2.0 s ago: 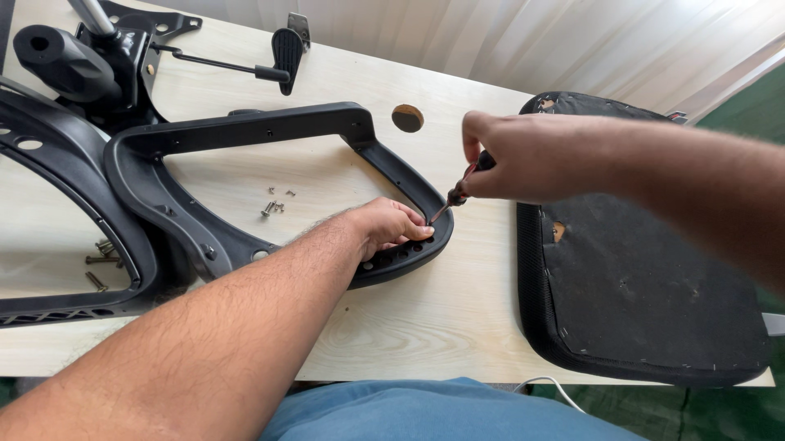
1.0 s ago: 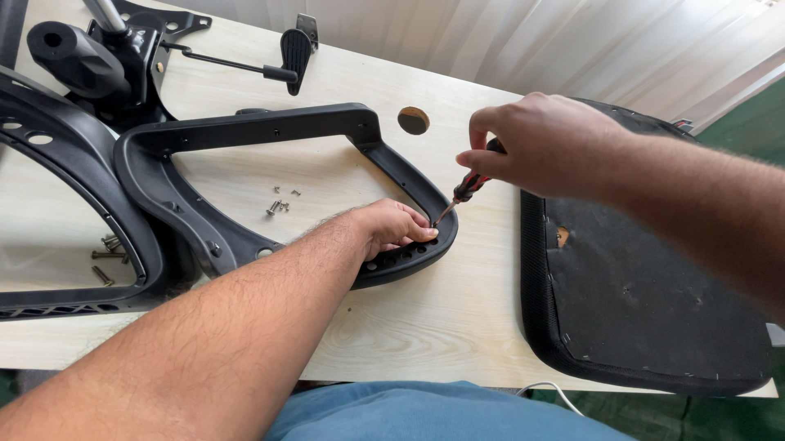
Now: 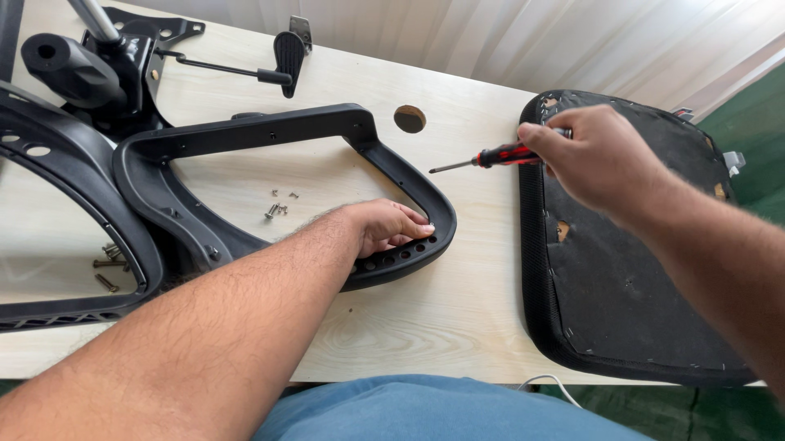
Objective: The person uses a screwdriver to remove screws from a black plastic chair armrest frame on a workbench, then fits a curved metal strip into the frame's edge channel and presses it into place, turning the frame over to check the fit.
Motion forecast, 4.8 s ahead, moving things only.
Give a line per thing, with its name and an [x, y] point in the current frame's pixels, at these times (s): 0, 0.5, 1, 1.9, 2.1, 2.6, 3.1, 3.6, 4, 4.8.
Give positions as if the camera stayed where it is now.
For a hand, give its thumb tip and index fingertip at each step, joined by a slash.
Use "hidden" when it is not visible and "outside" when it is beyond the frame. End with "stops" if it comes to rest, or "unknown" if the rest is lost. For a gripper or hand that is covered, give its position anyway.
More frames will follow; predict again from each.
red and black screwdriver: [500, 156] [503, 197] [494, 213] [481, 230] [480, 234] [477, 236] [480, 236] [477, 248] stops
black plastic armrest frame: [285, 197] [290, 197] [290, 198] [326, 195] stops
left hand: [432, 229]/[428, 226] [430, 237]/[428, 230] [426, 233]/[426, 233] [319, 200]/[320, 196] [302, 208]/[301, 199] [299, 212]/[297, 213] [348, 199]/[346, 202] [406, 193]/[407, 192] stops
right hand: [525, 133]/[544, 171] [521, 182]/[526, 221] [509, 195]/[514, 234] [496, 223]/[501, 244] [494, 226]/[496, 248] [494, 227]/[495, 252] [498, 228]/[498, 251] [496, 243]/[495, 260] stops

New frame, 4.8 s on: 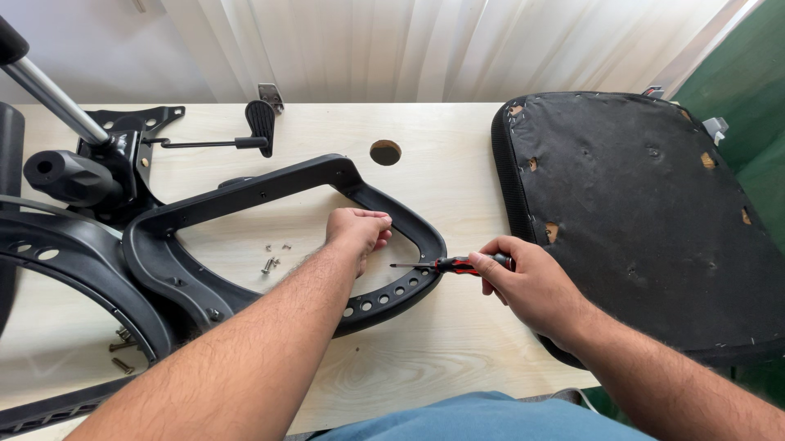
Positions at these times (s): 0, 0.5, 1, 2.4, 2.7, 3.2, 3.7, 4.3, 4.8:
red and black screwdriver: [454, 265] [454, 264] [454, 264] [460, 253] [463, 253] [464, 229] [449, 208] [465, 210] [470, 208]
left hand: [385, 222]/[388, 223] [385, 223]/[384, 223] [388, 216]/[392, 224] [393, 222]/[397, 225] [391, 228]/[396, 229] [390, 232]/[395, 233] [394, 231]/[394, 232] stops
right hand: [471, 259]/[477, 273] [475, 261]/[478, 272] [475, 259]/[478, 271] [479, 245]/[484, 258] [484, 248]/[485, 255] [475, 219]/[480, 220] [457, 195]/[463, 194] [473, 196]/[478, 195] [480, 195]/[484, 194]

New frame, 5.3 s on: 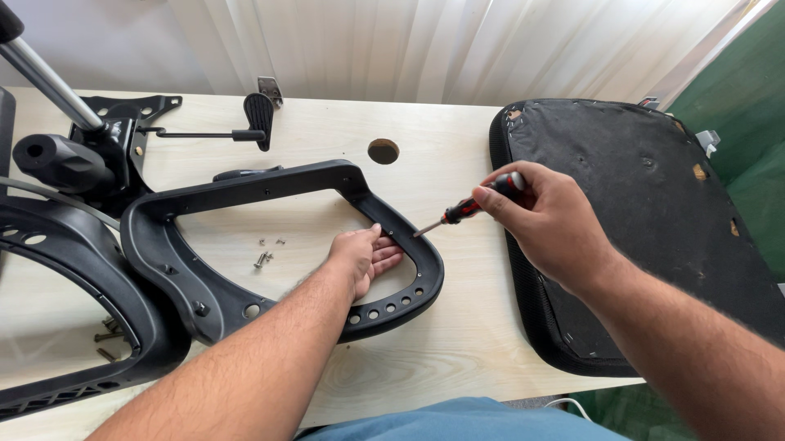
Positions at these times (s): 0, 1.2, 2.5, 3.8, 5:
red and black screwdriver: [469, 207] [416, 207] [369, 196] [364, 187] [368, 182]
right hand: [478, 194]/[483, 195] [414, 203]/[426, 194] [348, 202]/[346, 190] [349, 152]/[319, 142] [358, 147]/[344, 134]

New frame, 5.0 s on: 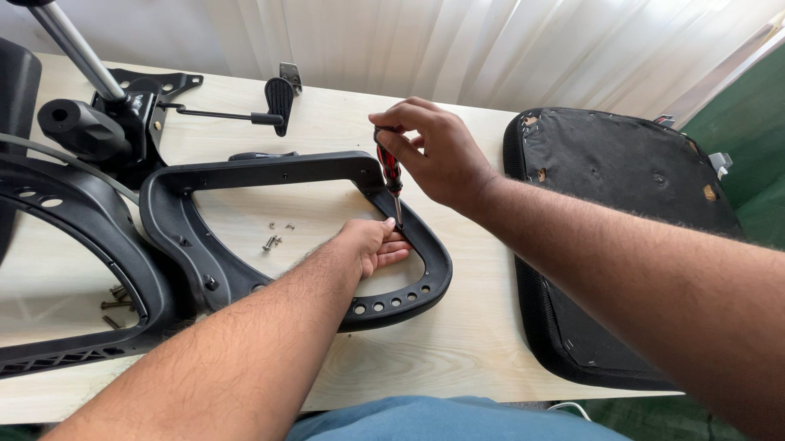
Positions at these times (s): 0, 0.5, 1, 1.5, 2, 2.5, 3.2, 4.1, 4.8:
red and black screwdriver: [390, 172] [389, 173] [392, 172] [392, 178] [400, 180] stops
right hand: [384, 137]/[372, 123] [381, 137]/[364, 125] [378, 138]/[357, 127] [371, 172]/[375, 151] [403, 175]/[400, 161] [392, 174]/[404, 142] [387, 172]/[408, 157] [400, 184]/[405, 163] [389, 188]/[398, 164]

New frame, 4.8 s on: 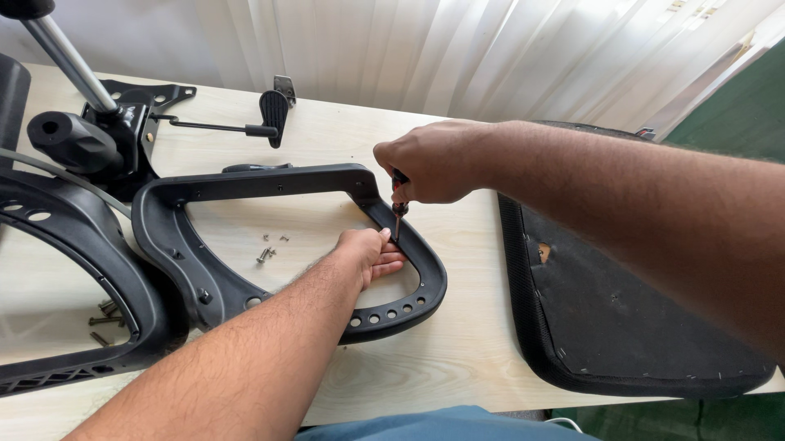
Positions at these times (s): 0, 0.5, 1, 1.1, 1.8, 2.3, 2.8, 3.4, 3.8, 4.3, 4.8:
right hand: [388, 203]/[396, 178] [399, 197]/[408, 178] [399, 204]/[397, 176] [400, 205]/[398, 178] [396, 193]/[416, 171] [391, 200]/[403, 176] [407, 197]/[414, 180] [406, 193]/[433, 180] [396, 187]/[411, 142] [393, 192]/[409, 184] [392, 188]/[407, 181]

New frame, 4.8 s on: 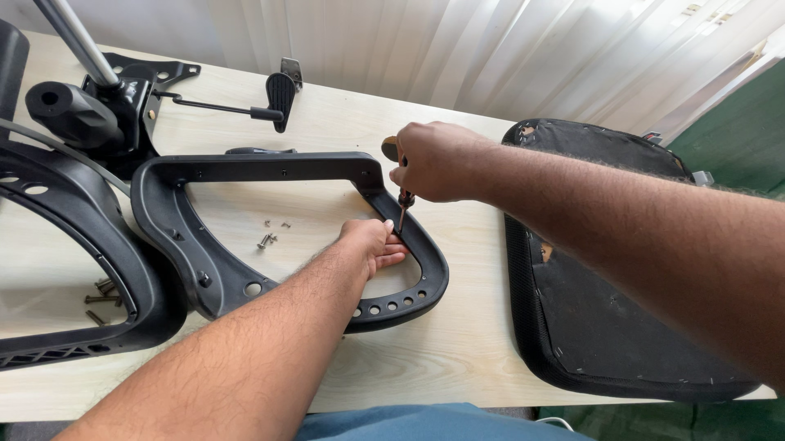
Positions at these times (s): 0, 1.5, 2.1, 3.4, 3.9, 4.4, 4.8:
red and black screwdriver: [406, 194] [455, 255] [450, 259] [460, 245] stops
black plastic armrest frame: [287, 240] [303, 264] [303, 264] [307, 269] stops
left hand: [387, 223]/[397, 233] [381, 225]/[379, 227] [381, 220]/[382, 227] [362, 248]/[361, 248] [274, 255]/[268, 235] [275, 250]/[269, 236] [282, 246]/[273, 250]
right hand: [399, 178]/[414, 173] [468, 251]/[470, 254] [468, 255]/[467, 259] [474, 247]/[475, 243] stops

